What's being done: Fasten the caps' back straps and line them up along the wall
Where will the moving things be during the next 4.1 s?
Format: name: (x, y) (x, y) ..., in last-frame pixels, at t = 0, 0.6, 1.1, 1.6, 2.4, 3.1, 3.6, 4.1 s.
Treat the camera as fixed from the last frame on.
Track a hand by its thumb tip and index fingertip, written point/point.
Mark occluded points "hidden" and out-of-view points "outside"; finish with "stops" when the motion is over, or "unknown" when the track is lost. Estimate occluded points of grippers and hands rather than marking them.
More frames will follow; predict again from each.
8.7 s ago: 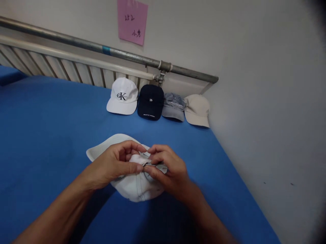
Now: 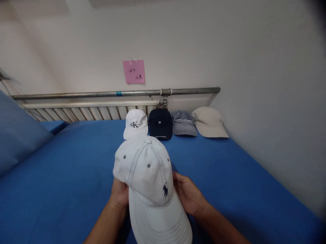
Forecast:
white cap with navy polo logo: (150, 184) (157, 175) (157, 181) (157, 184) (160, 186) (163, 185) (181, 171) (191, 160)
left hand: (130, 160)/(137, 156) (137, 159)/(141, 155) (137, 162)/(143, 158) (142, 164)/(146, 159) (145, 163)/(150, 160) (144, 162)/(146, 160) (159, 173)/(162, 176) (165, 183)/(167, 177)
right hand: (166, 175)/(167, 176) (173, 166)/(171, 168) (180, 158)/(177, 162) (176, 160)/(170, 164) (178, 160)/(174, 160) (178, 161)/(178, 160) (198, 153)/(197, 151) (206, 151)/(205, 148)

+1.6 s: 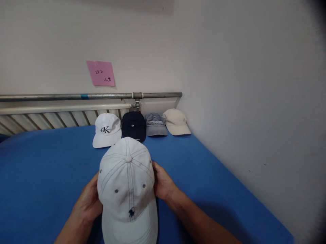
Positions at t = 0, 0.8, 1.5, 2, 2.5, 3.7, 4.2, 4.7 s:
white cap with navy polo logo: (128, 190) (130, 191) (134, 189) (150, 170) (158, 159) (76, 132) (75, 134) (72, 134)
left hand: (111, 172)/(117, 166) (114, 170)/(120, 166) (113, 169)/(115, 167) (128, 178)/(131, 181) (132, 187)/(135, 180) (68, 149)/(68, 144) (64, 151)/(61, 144) (73, 146)/(63, 144)
right hand: (146, 161)/(140, 166) (148, 161)/(144, 162) (149, 161)/(148, 160) (165, 151)/(164, 150) (171, 148)/(170, 146) (152, 153)/(150, 156) (148, 156)/(147, 159) (146, 157)/(145, 160)

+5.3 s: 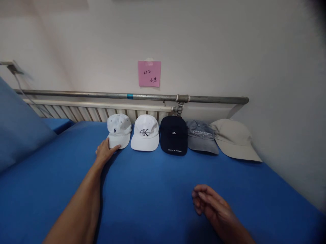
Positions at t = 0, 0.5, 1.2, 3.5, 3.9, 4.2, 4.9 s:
left hand: (119, 144)/(110, 138) (120, 143)/(111, 138) (109, 147)/(103, 145) (116, 163)/(112, 160) (163, 175)/(163, 167) (158, 176)/(145, 154) (158, 177)/(143, 153)
right hand: (199, 189)/(195, 190) (194, 190)/(193, 192) (192, 195)/(190, 194) (276, 185)/(275, 180) (210, 182)/(206, 176) (213, 184)/(216, 163) (236, 188)/(243, 163)

